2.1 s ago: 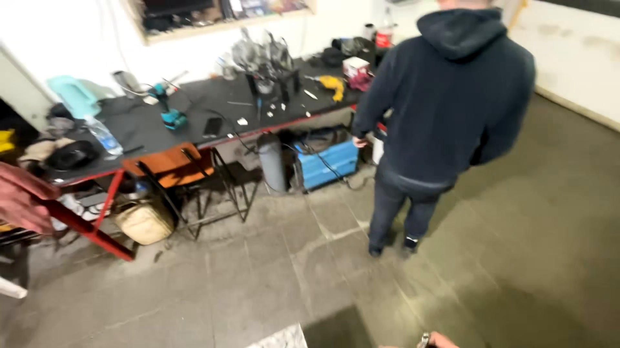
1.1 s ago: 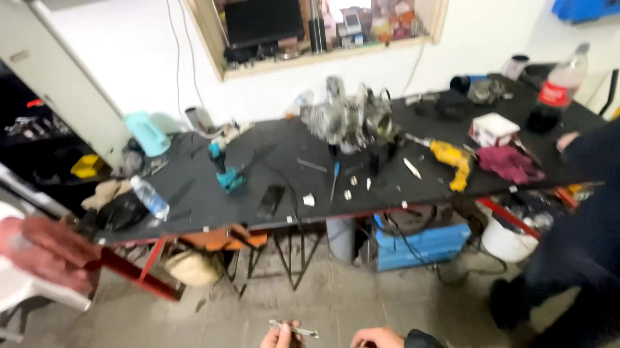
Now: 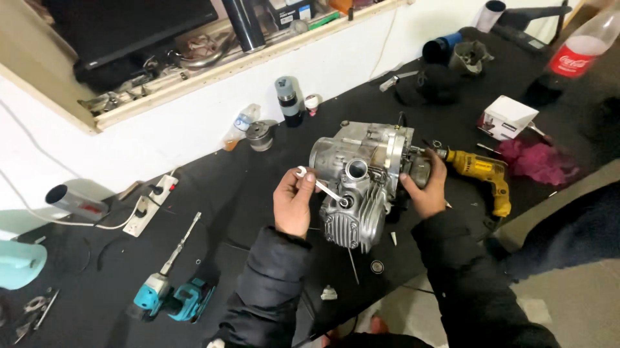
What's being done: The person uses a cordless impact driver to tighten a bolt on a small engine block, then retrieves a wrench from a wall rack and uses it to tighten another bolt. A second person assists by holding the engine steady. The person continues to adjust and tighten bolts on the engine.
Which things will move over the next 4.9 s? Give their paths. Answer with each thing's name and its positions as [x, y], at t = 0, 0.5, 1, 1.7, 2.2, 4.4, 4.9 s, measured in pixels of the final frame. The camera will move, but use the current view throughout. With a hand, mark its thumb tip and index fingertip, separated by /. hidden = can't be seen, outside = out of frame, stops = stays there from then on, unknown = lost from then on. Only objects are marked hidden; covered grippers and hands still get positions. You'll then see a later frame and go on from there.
left hand: [309, 175]/[314, 175] [321, 172]/[325, 169] [321, 160]/[330, 159] [329, 140]/[351, 165] [334, 136]/[353, 163] unknown
right hand: [403, 177]/[429, 151] [405, 178]/[426, 155] [402, 178]/[422, 157] [401, 179]/[419, 158] [401, 179]/[419, 157] [401, 181]/[422, 156] [402, 181]/[425, 156]

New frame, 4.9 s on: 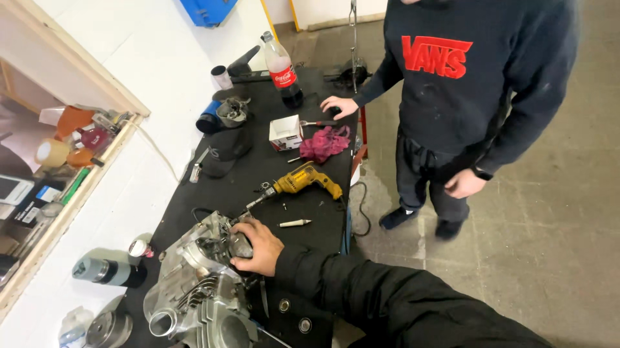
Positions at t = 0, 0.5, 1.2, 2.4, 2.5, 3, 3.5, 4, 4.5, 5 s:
right hand: [234, 264]/[233, 229] [234, 266]/[233, 232] [240, 260]/[238, 229] [239, 263]/[237, 231] [240, 262]/[238, 230] [240, 262]/[237, 231] [239, 263]/[237, 231] [239, 263]/[237, 230] [309, 342]/[303, 339] outside

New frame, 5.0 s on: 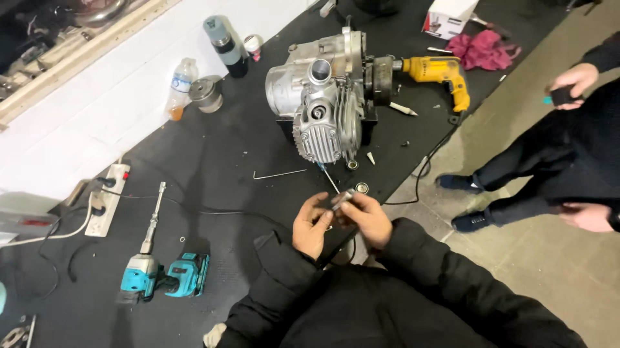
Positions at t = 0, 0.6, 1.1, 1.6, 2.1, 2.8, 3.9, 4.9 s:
small silver combination wrench: [336, 204] [317, 174] [320, 170] [320, 172] [329, 170] [342, 168] [351, 167] [333, 175]
left hand: [329, 213]/[327, 197] [296, 206]/[298, 200] [288, 182]/[280, 169] [317, 164]/[329, 110] [317, 164]/[329, 110] [328, 173]/[324, 173] [325, 165]/[323, 170] [325, 172]/[320, 173]
right hand: [346, 206]/[339, 202] [323, 170]/[313, 173] [335, 161]/[313, 173] [333, 160]/[316, 183] [335, 162]/[326, 185] [337, 170]/[334, 174] [356, 174]/[351, 167] [331, 180]/[330, 182]

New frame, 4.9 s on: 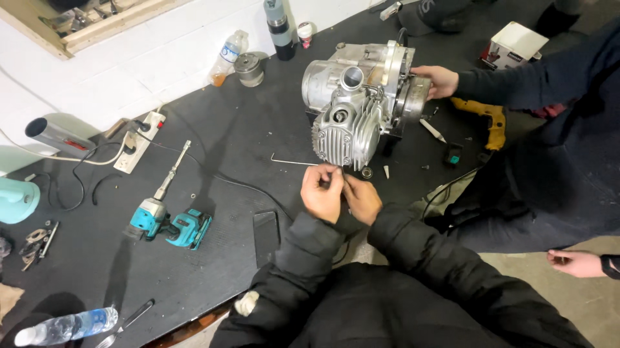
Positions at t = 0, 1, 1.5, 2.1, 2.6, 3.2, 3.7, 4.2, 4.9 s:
small silver combination wrench: [344, 178] [368, 208] [379, 221] [400, 229] [375, 203] [337, 176] hidden hidden hidden
left hand: [336, 173]/[331, 173] [338, 137]/[336, 102] [338, 176]/[341, 170] [328, 169]/[331, 170] [330, 173]/[331, 171] [332, 175]/[330, 170] [336, 172]/[332, 169] stops
right hand: [341, 181]/[340, 183] [312, 175]/[310, 184] [365, 230]/[360, 234] [391, 232]/[385, 235] [380, 212]/[372, 211] [328, 185]/[321, 183] [340, 179]/[327, 174] [342, 171]/[323, 171] [341, 170]/[328, 181]

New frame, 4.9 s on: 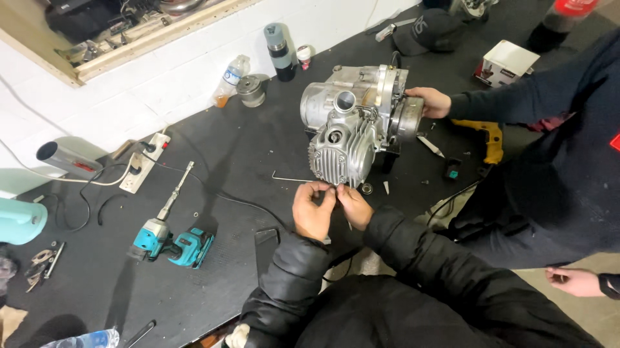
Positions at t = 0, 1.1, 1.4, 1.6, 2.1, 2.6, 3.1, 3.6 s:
small silver combination wrench: hidden [342, 191] [338, 191] [336, 191] [328, 192] [345, 205] [361, 217] [375, 228]
left hand: [333, 190]/[325, 188] [329, 186]/[322, 188] [329, 186]/[323, 188] [332, 188]/[325, 189] [322, 151]/[318, 120] [335, 169]/[323, 125] [331, 169]/[321, 125] [328, 190]/[332, 188]
right hand: [338, 185]/[325, 196] [344, 192]/[344, 203] [342, 195]/[339, 202] [335, 194]/[325, 193] [327, 193]/[320, 197] [319, 191]/[317, 191] [310, 193]/[306, 189] [370, 237]/[363, 234]

